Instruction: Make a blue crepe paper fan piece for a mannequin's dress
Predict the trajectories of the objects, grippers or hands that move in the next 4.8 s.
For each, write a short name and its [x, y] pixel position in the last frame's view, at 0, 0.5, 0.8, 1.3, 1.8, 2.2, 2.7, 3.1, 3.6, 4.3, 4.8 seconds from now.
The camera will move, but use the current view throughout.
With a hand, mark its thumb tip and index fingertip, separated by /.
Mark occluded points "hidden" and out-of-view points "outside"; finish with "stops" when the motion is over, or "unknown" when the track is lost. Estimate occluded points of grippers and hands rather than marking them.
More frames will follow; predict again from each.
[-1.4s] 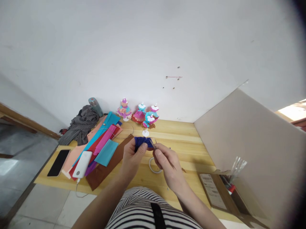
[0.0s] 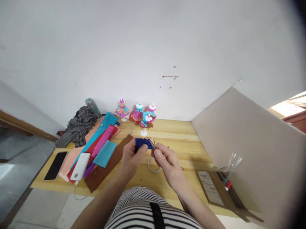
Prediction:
dark blue pleated crepe paper: [143, 143] [147, 145] [147, 144] [147, 145] [150, 145] [145, 138] [141, 138] [141, 138] [144, 138] stops
blue thread snips: [154, 146] [158, 148] [158, 147] [158, 148] [165, 148] [173, 152] [158, 140] [156, 151] [158, 152] stops
left hand: [147, 145]/[150, 144] [152, 147]/[154, 148] [151, 146]/[153, 147] [152, 148]/[153, 146] [154, 147]/[155, 147] [145, 139]/[147, 144] [144, 140]/[146, 143] [146, 139]/[145, 144] [148, 141]/[148, 142] stops
right hand: [154, 149]/[157, 161] [158, 151]/[159, 161] [159, 151]/[159, 162] [160, 151]/[160, 163] [169, 154]/[168, 167] [174, 147]/[168, 155] [159, 142]/[153, 147] [156, 145]/[150, 153] [157, 145]/[152, 153] [156, 144]/[150, 152] [156, 145]/[154, 155]

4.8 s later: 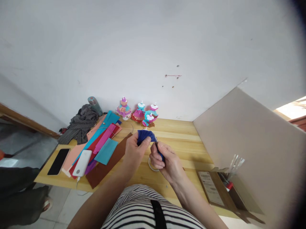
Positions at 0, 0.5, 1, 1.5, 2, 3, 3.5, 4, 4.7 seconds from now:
dark blue pleated crepe paper: [145, 135] [145, 135] [147, 135] [148, 134] [150, 136] [152, 135] [154, 134] [156, 135] [157, 135]
blue thread snips: [159, 151] [161, 149] [160, 152] [162, 150] [163, 151] [165, 153] [168, 154] stops
left hand: [150, 138]/[150, 139] [151, 137]/[150, 140] [151, 138]/[151, 142] [154, 139]/[153, 143] [155, 139]/[153, 145] [157, 139]/[157, 143] [160, 138]/[160, 140] stops
right hand: [158, 143]/[156, 153] [161, 144]/[156, 153] [161, 145]/[155, 153] [162, 144]/[156, 152] [163, 144]/[158, 152] [164, 144]/[161, 154] [170, 147]/[163, 154] stops

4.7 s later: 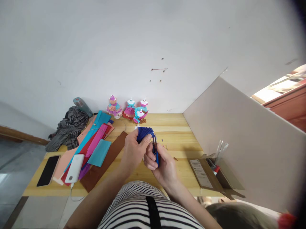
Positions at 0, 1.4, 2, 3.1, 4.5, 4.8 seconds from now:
dark blue pleated crepe paper: [144, 132] [144, 133] [143, 133] [134, 139] [130, 156] [126, 154]
blue thread snips: [156, 150] [155, 152] [154, 152] [157, 147] [135, 154] [134, 151]
left hand: [149, 135]/[149, 139] [149, 136]/[148, 140] [148, 136]/[149, 139] [128, 128]/[136, 140] [131, 158]/[127, 165] [130, 154]/[127, 161]
right hand: [157, 143]/[151, 151] [157, 143]/[151, 152] [155, 144]/[151, 153] [156, 143]/[152, 146] [129, 162]/[126, 157] [129, 156]/[130, 156]

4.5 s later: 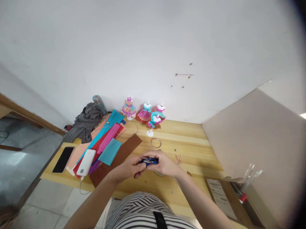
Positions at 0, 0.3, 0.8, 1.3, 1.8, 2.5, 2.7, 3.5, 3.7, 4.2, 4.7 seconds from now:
dark blue pleated crepe paper: [146, 162] [142, 158] [139, 147] [134, 132] [132, 128] [136, 125] [139, 113] [140, 122] [135, 136] [123, 155] [125, 156]
blue thread snips: [152, 161] [150, 157] [147, 146] [150, 138] [178, 118] [176, 114] [188, 118] [163, 146] [152, 158] [149, 160] [144, 155]
mini mannequin with peach skirt and magenta top: [161, 109] [161, 109] [161, 109] [161, 109] [161, 109] [170, 111] [180, 115] [153, 147] [143, 162] [139, 163] [135, 160]
left hand: [148, 165]/[143, 170] [146, 159]/[141, 166] [140, 148]/[137, 152] [135, 130]/[135, 137] [134, 128]/[133, 132] [137, 126]/[135, 129] [140, 114]/[139, 117] [141, 122]/[141, 127] [134, 135]/[136, 141] [124, 154]/[126, 158] [128, 156]/[128, 158]
right hand: [145, 168]/[141, 162] [144, 161]/[145, 162] [140, 148]/[143, 150] [145, 135]/[145, 140] [168, 117]/[168, 117] [168, 115]/[170, 111] [178, 118]/[182, 116] [155, 150]/[160, 147] [146, 164]/[147, 157] [142, 166]/[146, 159] [139, 161]/[141, 156]

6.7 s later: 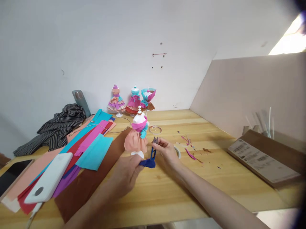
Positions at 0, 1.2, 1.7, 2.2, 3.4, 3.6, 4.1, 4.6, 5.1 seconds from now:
dark blue pleated crepe paper: [147, 163] [154, 169] [147, 163] hidden [109, 140] [115, 142] [118, 144] [119, 144] [131, 145]
blue thread snips: [154, 149] [154, 157] [146, 152] [156, 155] hidden hidden hidden [142, 162] [143, 161]
mini mannequin with peach skirt and magenta top: [138, 133] [138, 133] [138, 133] [138, 133] [145, 133] [144, 128] [141, 124] stops
left hand: [143, 169]/[140, 173] [145, 171]/[150, 175] [140, 166]/[145, 169] unknown
right hand: [152, 145]/[157, 148] [185, 130]/[189, 139] [162, 141]/[162, 141] [158, 152]/[153, 155] [146, 159]/[137, 155] [144, 152]/[137, 148] [141, 147]/[135, 144] [142, 161]/[136, 152] [138, 159]/[132, 141]

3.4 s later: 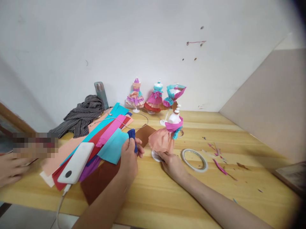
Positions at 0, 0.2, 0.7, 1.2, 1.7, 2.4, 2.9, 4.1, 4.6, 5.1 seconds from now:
dark blue pleated crepe paper: [133, 138] [139, 141] [141, 142] [141, 143] [157, 148] [184, 143] [188, 140] [186, 143] [182, 146] [185, 135]
mini mannequin with peach skirt and magenta top: [168, 134] [167, 128] [165, 124] stops
left hand: [136, 135]/[138, 142] [142, 137]/[143, 144] [145, 139]/[145, 146] [145, 139]/[146, 146] [159, 147]/[161, 156] [181, 135]/[182, 150] [185, 140]/[177, 150] [179, 144]/[170, 150] [180, 153]/[175, 156] [187, 150]/[179, 148]
right hand: [165, 160]/[155, 154] [164, 153]/[155, 147] [160, 147]/[153, 142] [162, 162]/[155, 151] [165, 163]/[157, 142] [186, 144]/[180, 136] [185, 142]/[179, 133] [181, 144]/[179, 145] [182, 147]/[180, 146] [190, 136]/[187, 137]

